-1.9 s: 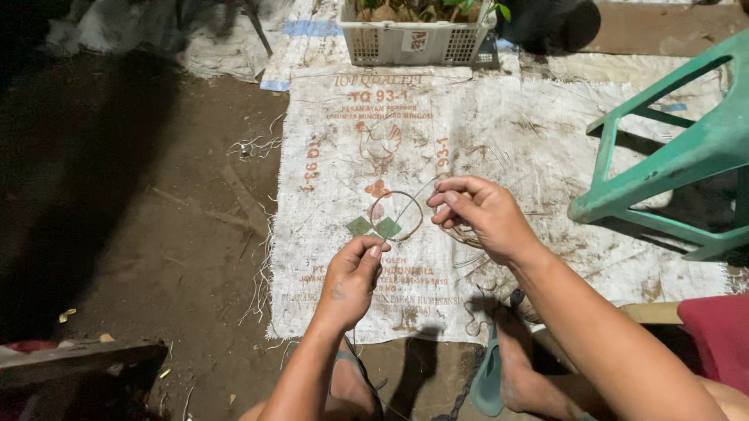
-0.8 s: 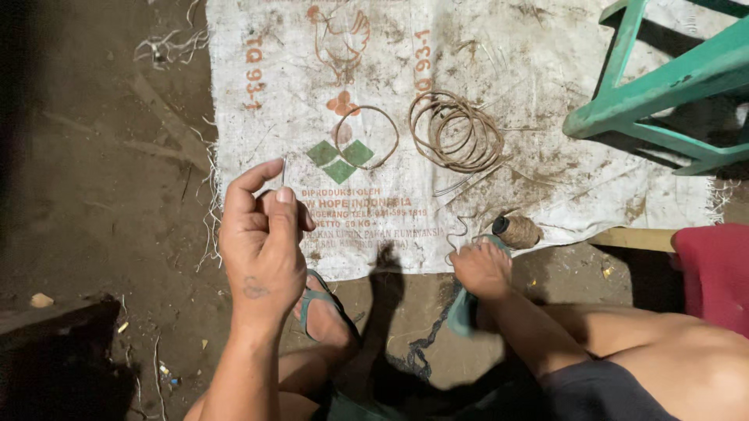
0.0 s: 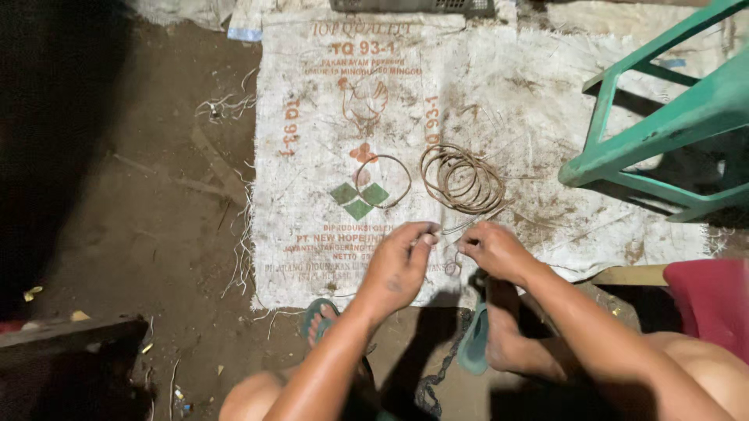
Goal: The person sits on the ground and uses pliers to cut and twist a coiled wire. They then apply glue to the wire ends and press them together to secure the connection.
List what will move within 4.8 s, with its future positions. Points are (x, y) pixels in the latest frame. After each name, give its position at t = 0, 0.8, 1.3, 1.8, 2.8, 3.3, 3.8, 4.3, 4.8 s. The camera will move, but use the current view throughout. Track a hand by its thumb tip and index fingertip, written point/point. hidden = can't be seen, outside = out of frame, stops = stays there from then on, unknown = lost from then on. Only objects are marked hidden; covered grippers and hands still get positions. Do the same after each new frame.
thin silver wire: (431, 236) (438, 244) (442, 254) (420, 250) (429, 282) (432, 278) (427, 270) (444, 292) (442, 287)
brown twine strand: (458, 255) (569, 241) (463, 272) (473, 249) (442, 275) (441, 271) (439, 276) (450, 289) (452, 285)
left hand: (427, 238)/(433, 228) (443, 245)/(445, 254) (453, 265)/(456, 265) (420, 255)/(436, 250) (424, 267)/(428, 262) (431, 270)/(436, 266) (428, 268)/(432, 269) (447, 295)/(447, 291) (443, 291)/(442, 284)
right hand: (462, 248)/(464, 244) (563, 216)/(561, 215) (464, 272)/(448, 228) (490, 246)/(478, 241) (442, 286)/(441, 276) (441, 289)/(441, 276) (450, 283)/(447, 272) (464, 289)/(458, 281) (460, 278)/(460, 276)

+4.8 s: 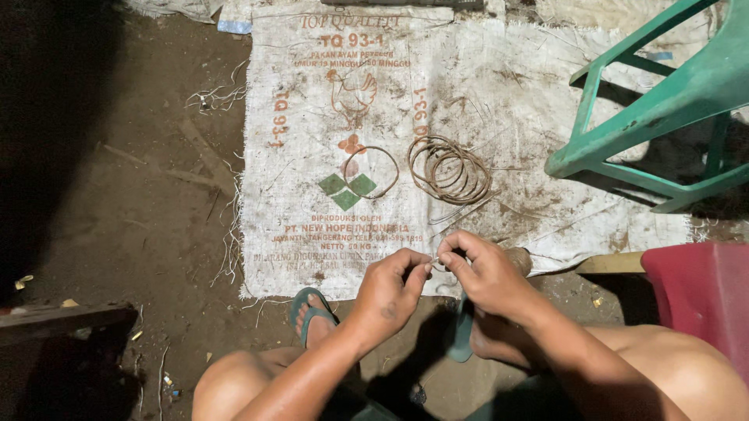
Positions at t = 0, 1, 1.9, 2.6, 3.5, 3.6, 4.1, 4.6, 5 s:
thin silver wire: (426, 264) (425, 264) (424, 259) (403, 271) (414, 280) (414, 280) (415, 281) (426, 275) (426, 269)
brown twine strand: (437, 263) (433, 264) (431, 260) (446, 271) (435, 278) (436, 278) (441, 279) (439, 273) (434, 274)
left hand: (426, 267)/(426, 261) (427, 267)/(424, 262) (422, 264)/(423, 259) (430, 294)/(441, 270) (430, 283)/(424, 281) (430, 283)/(424, 281) (434, 287)/(430, 281) (431, 280)/(429, 275) (428, 274)/(426, 269)
right hand: (444, 256)/(445, 255) (438, 267)/(432, 260) (443, 260)/(431, 253) (451, 282)/(442, 272) (447, 274)/(435, 266) (447, 273)/(437, 267) (449, 274)/(439, 264) (452, 272)/(441, 260) (435, 267)/(433, 273)

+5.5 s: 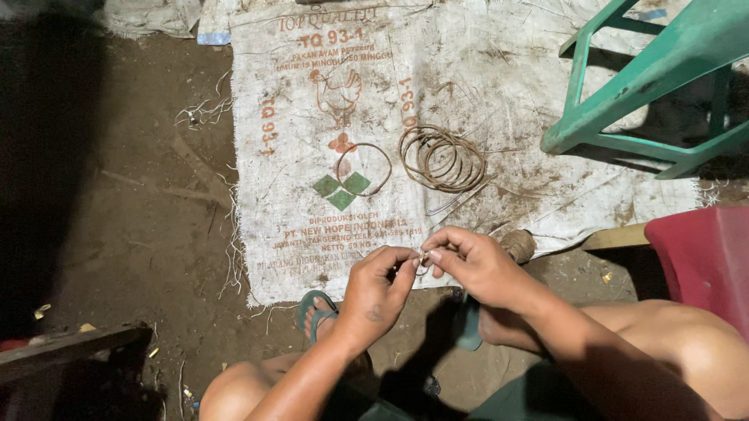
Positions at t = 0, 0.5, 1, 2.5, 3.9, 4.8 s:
thin silver wire: (414, 258) (415, 259) (416, 262) (422, 275) (298, 335) (329, 324)
brown twine strand: (421, 263) (423, 265) (424, 271) (432, 275) (436, 255) (429, 256)
left hand: (413, 264)/(415, 257) (414, 264)/(415, 258) (415, 263)/(417, 267) (423, 276)/(424, 277) (432, 257)/(431, 263) (419, 251)/(420, 253)
right hand: (433, 255)/(426, 259) (434, 254)/(426, 248) (436, 253)/(428, 258) (442, 269)/(435, 264) (449, 250)/(440, 247) (436, 244)/(433, 247)

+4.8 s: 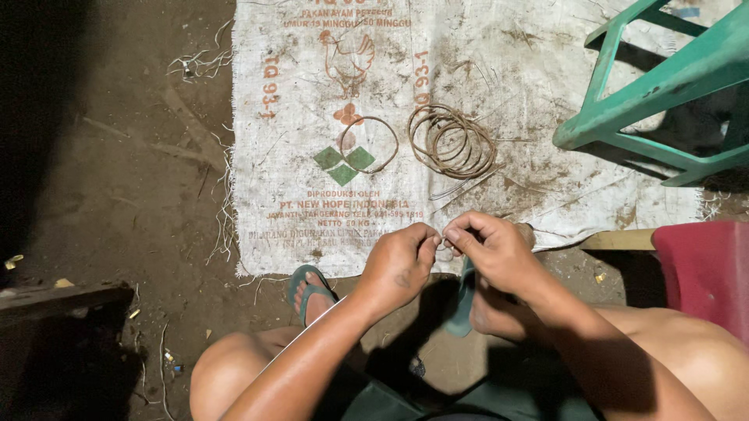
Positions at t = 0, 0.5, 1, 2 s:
thin silver wire: (334, 308) (336, 303) (339, 301) (410, 231)
brown twine strand: (442, 246) (440, 241) (445, 242) (463, 241)
left hand: (434, 239)/(434, 241) (432, 241)/(432, 240) (433, 240)/(433, 240) (417, 226)/(409, 235)
right hand: (450, 233)/(446, 235) (451, 239)/(445, 232) (452, 237)/(447, 229) outside

